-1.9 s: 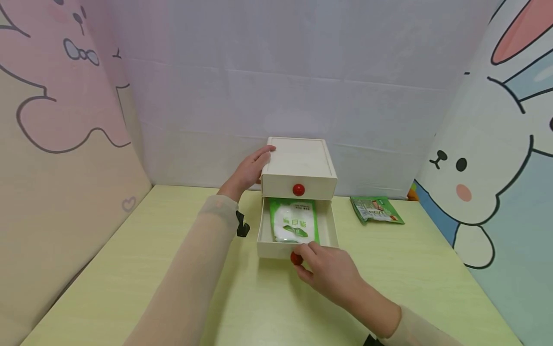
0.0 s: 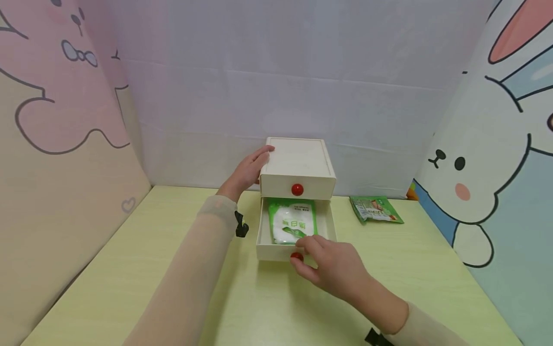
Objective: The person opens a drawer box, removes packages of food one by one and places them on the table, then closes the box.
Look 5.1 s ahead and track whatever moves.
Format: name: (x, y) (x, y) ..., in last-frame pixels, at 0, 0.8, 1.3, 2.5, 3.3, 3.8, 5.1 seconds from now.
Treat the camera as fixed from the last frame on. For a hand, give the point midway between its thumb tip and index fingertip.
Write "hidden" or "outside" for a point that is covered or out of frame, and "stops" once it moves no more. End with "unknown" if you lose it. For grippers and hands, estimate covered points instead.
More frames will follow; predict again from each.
right hand: (295, 255) (286, 231) (283, 237) (286, 241) (288, 230) (292, 221) (301, 208)

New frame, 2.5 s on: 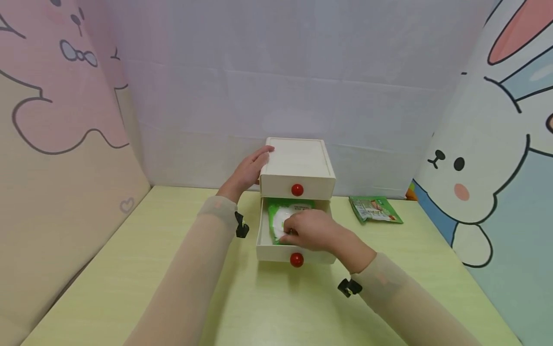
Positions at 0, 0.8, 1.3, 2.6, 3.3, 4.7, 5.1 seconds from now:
green and white food packet: (283, 220) (285, 219) (288, 218) (297, 215) (308, 217) (379, 205) (395, 206)
right hand: (286, 242) (288, 230) (292, 222) (301, 209) (316, 209) (391, 193) (407, 195)

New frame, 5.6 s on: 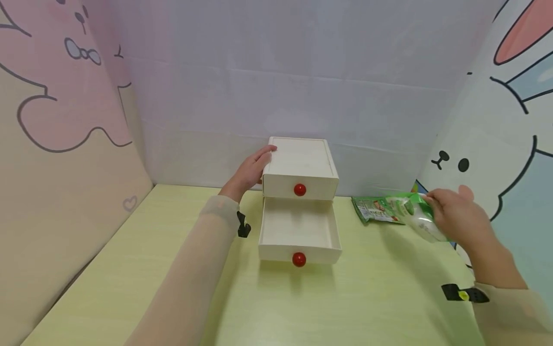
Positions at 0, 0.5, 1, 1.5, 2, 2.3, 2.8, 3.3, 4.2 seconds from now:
green and white food packet: (418, 215) (427, 229) (422, 239) (409, 247) (410, 247) (422, 245) stops
right hand: (425, 202) (434, 214) (420, 226) (401, 238) (400, 238) (396, 232) (372, 222) (345, 225) (300, 262)

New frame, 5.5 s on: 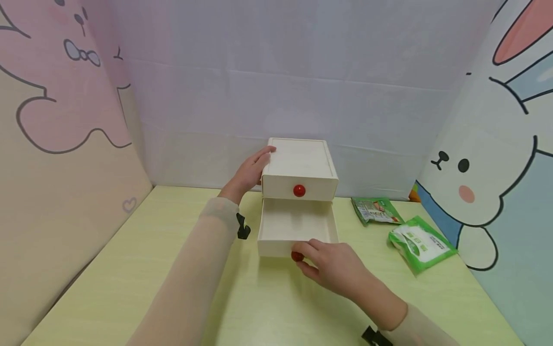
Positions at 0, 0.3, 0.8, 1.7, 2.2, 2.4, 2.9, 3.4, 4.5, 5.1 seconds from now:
white middle drawer with red knob: (297, 240) (297, 236) (296, 228) (296, 216) (296, 212) (296, 211) stops
right hand: (295, 258) (295, 253) (295, 243) (294, 227) (294, 220) (293, 219) (292, 216) (293, 215) (293, 215) (297, 221)

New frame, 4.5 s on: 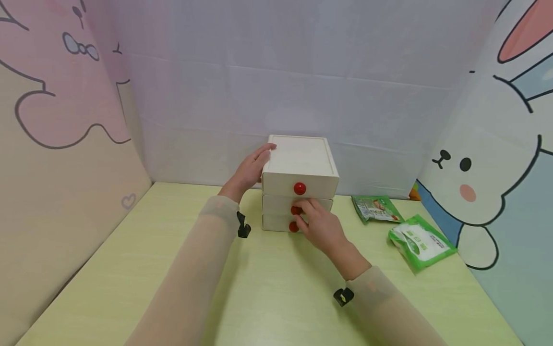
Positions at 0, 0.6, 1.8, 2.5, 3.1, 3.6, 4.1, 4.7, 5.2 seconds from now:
right hand: (293, 213) (298, 219) (293, 229) stops

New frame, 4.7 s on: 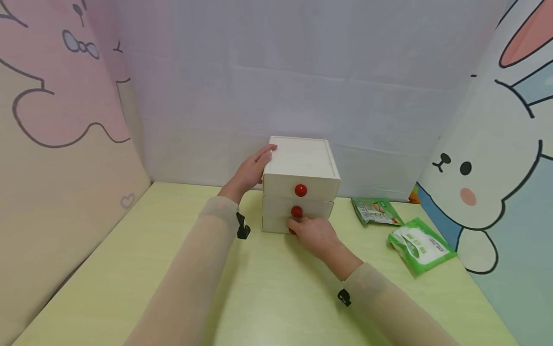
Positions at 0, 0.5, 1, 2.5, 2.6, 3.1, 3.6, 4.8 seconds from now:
white bottom drawer with red knob: (294, 226) (294, 225) (295, 227) (294, 232) (294, 234) (292, 242) (293, 242) (294, 257)
right hand: (292, 230) (292, 230) (291, 231) (291, 240) (291, 242) (291, 254) (293, 252) (291, 273)

